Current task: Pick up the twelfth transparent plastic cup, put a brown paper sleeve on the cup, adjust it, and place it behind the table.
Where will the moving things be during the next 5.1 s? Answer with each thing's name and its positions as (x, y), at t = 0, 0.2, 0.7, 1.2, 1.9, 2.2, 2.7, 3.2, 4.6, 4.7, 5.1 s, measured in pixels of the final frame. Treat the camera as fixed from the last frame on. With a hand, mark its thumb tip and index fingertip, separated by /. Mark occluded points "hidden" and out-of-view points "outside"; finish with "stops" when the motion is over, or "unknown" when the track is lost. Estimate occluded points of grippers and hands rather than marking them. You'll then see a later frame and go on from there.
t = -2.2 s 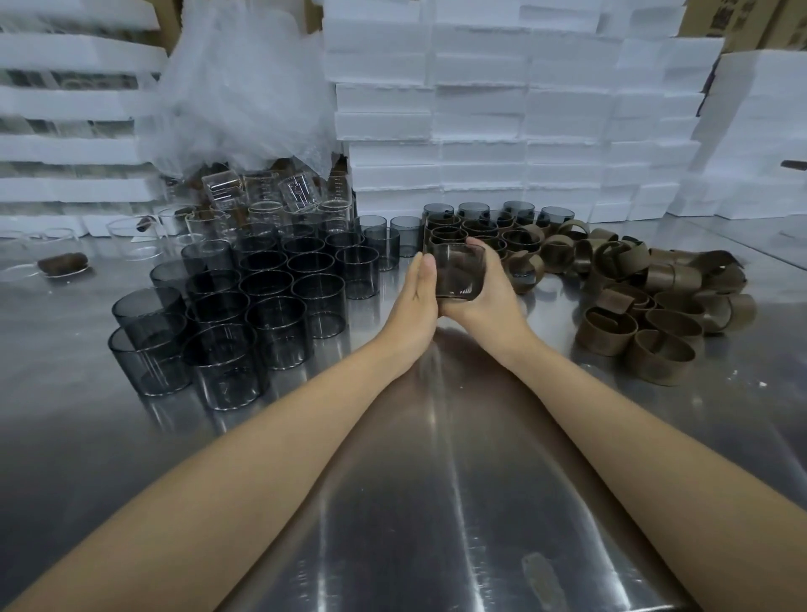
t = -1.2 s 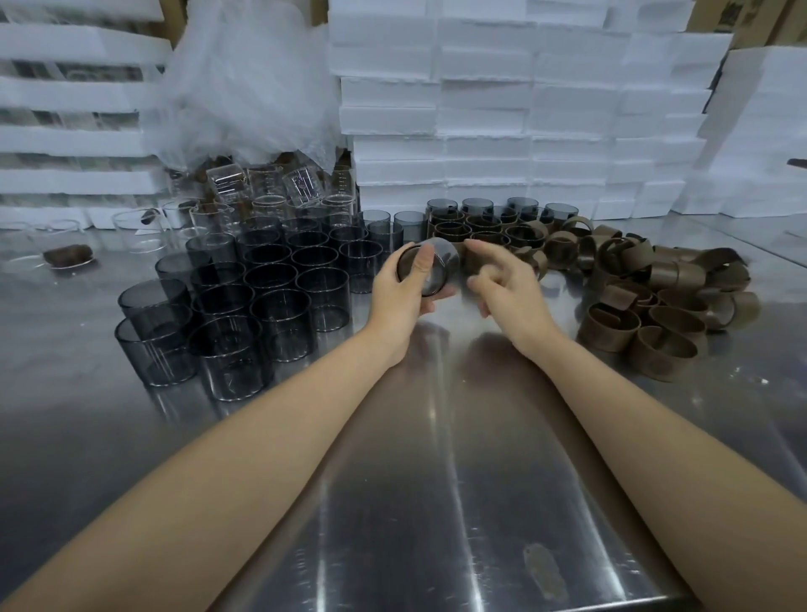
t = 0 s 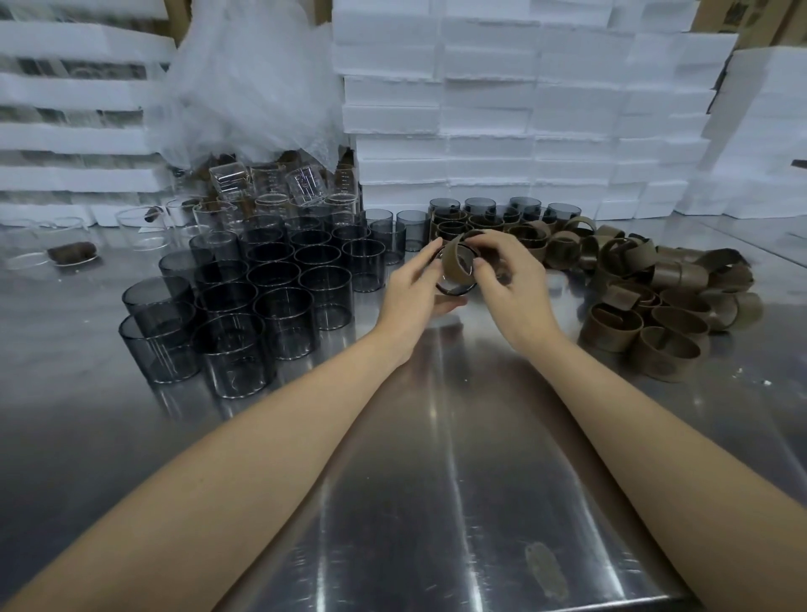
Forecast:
brown paper sleeve: (462, 261) (458, 263) (455, 269) (455, 275) (457, 273) (458, 264) (457, 273) (462, 268) (445, 254) (447, 263) (452, 270)
left hand: (443, 261)/(445, 242) (457, 256)/(450, 242) (444, 276)/(440, 235) (439, 285)/(433, 240) (435, 290)/(431, 242) (446, 272)/(443, 236) (445, 237)/(457, 261) (437, 233)/(456, 260) (459, 287)/(428, 240) (462, 291)/(428, 242) (455, 295)/(428, 259)
right hand: (480, 263)/(467, 244) (468, 266)/(456, 244) (481, 271)/(461, 244) (475, 270)/(459, 244) (479, 267)/(467, 244) (468, 262)/(456, 248) (474, 245)/(450, 247) (490, 232)/(453, 251) (461, 268)/(455, 248) (461, 287)/(473, 240) (452, 299)/(481, 255)

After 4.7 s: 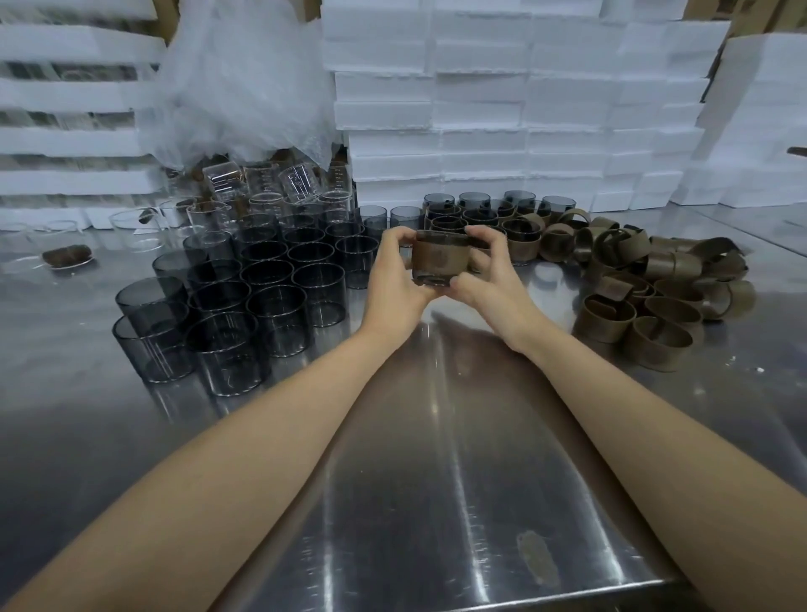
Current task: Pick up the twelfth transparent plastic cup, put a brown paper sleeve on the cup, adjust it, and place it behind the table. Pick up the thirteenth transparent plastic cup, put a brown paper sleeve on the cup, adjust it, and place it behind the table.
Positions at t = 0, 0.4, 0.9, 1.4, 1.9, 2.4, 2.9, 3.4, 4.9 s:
smoky transparent ribbed cup: (440, 257) (445, 264) (446, 272) (445, 273) (447, 275) (449, 276) (442, 250) (462, 241) (462, 241)
brown paper sleeve: (440, 257) (445, 265) (446, 272) (445, 274) (447, 277) (448, 284) (443, 258) (460, 254) hidden
smoky transparent ribbed cup: (358, 262) (358, 262) (358, 262) (358, 262) (358, 262) (358, 262) (358, 262) (358, 262) (459, 260)
left hand: (455, 285)/(420, 237) (449, 290)/(421, 254) (453, 298)/(428, 267) (452, 301)/(422, 267) (454, 304)/(427, 269) (439, 306)/(434, 276) (419, 300)/(420, 277) (410, 290)/(396, 256) (432, 260)/(435, 241)
right hand: (455, 281)/(466, 234) (446, 294)/(473, 248) (451, 301)/(471, 256) (448, 305)/(471, 261) (449, 307)/(473, 265) (457, 289)/(473, 272) (442, 306)/(419, 269) (437, 296)/(442, 257) (439, 292)/(456, 234)

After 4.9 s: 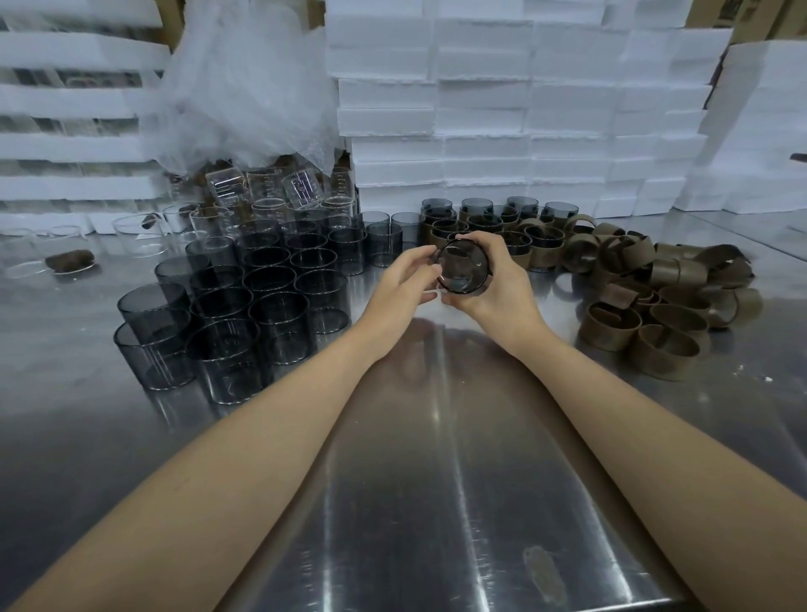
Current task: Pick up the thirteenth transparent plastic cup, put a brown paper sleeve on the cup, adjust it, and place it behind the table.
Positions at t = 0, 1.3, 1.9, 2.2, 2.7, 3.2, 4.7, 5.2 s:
smoky transparent ribbed cup: (463, 266) (433, 286) (450, 276) (458, 268) (448, 274) (450, 260) (436, 275) (433, 277)
left hand: (435, 266)/(438, 248) (452, 275)/(430, 260) (461, 298)/(457, 274) (452, 287)/(461, 269) (429, 245)/(442, 264) (455, 260)/(437, 220) (434, 245)/(450, 249) (462, 272)/(449, 255)
right hand: (442, 299)/(459, 240) (433, 305)/(429, 252) (441, 318)/(441, 258) (444, 313)/(448, 256) (437, 314)/(442, 251) (468, 240)/(423, 269) (447, 254)/(409, 287) (447, 255)/(408, 288)

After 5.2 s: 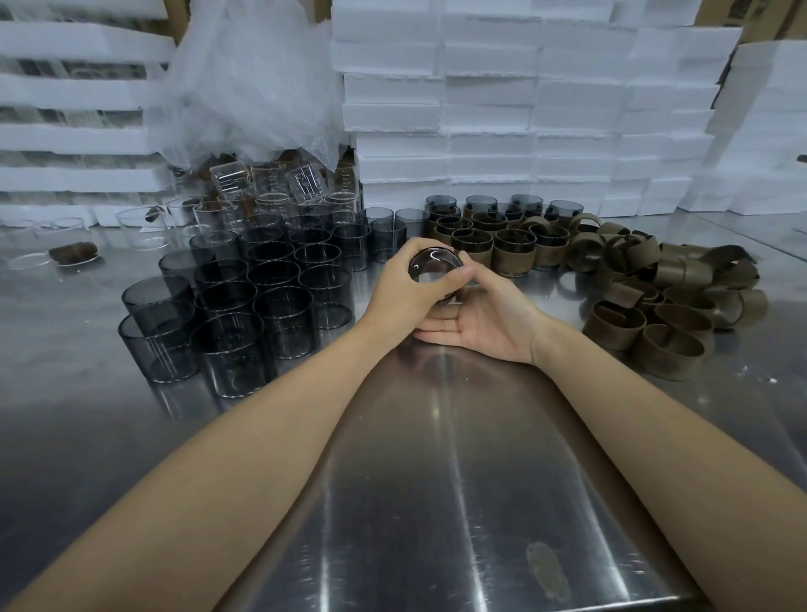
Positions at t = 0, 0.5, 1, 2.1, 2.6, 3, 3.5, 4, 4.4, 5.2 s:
smoky transparent ribbed cup: (438, 274) (434, 278) hidden (454, 268) (440, 270) (465, 267) (459, 273) (456, 274) (437, 261) (443, 263)
left hand: (467, 269)/(454, 252) (407, 235)/(445, 244) (487, 284)/(491, 239) (459, 245)/(465, 254) (449, 249)/(441, 277) (445, 245)/(453, 265) (467, 273)/(455, 265) (454, 264)/(453, 276) (452, 252)/(430, 265) (429, 235)/(450, 247)
right hand: (452, 252)/(412, 284) (425, 281)/(416, 282) (472, 277)/(468, 255) (443, 303)/(475, 223) (432, 309)/(469, 229) (440, 303)/(454, 248) (438, 310)/(454, 238) (434, 308)/(443, 298) (427, 297)/(463, 222) (426, 292)/(446, 228)

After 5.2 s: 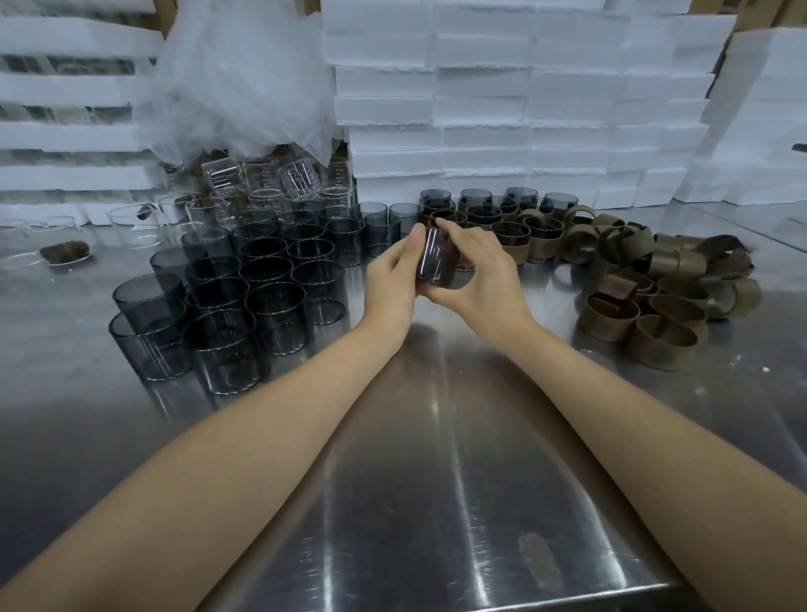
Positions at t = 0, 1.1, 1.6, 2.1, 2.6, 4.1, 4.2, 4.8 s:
brown paper sleeve: (608, 317) (607, 303) (575, 279) (543, 256) (513, 234) (449, 248) (440, 244) (447, 255)
brown paper sleeve: hidden hidden hidden hidden (497, 271) (574, 289) stops
left hand: (421, 228)/(442, 241) (413, 248)/(431, 253) (412, 254)/(422, 250) (416, 256)/(424, 252) (417, 253)/(427, 248) (434, 234)/(454, 238) (421, 238)/(442, 250) (432, 252)/(444, 259)
right hand: (419, 286)/(439, 221) (517, 296)/(514, 279) (503, 274)/(491, 274) (504, 277)/(490, 271) (541, 222)/(536, 209) (459, 240)/(457, 237) (450, 250)/(449, 232) (471, 247)/(463, 228)

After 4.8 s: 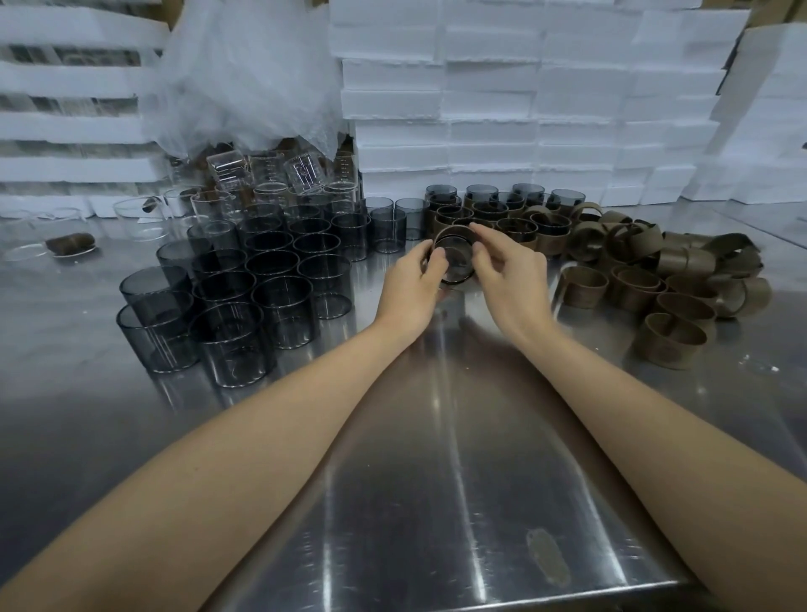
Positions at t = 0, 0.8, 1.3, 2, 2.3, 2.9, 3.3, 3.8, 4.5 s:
left hand: (439, 247)/(451, 255) (432, 265)/(447, 259) (433, 268)/(445, 243) (425, 264)/(446, 246) (433, 242)/(440, 233) (439, 231)/(456, 235) (425, 221)/(453, 236) (470, 274)/(449, 232) (459, 287)/(441, 253)
right hand: (479, 243)/(471, 223) (481, 249)/(466, 234) (489, 258)/(467, 234) (469, 246)/(469, 237) (472, 236)/(472, 246) (488, 226)/(460, 240) (494, 220)/(454, 240) (462, 288)/(483, 235) (459, 286)/(489, 248)

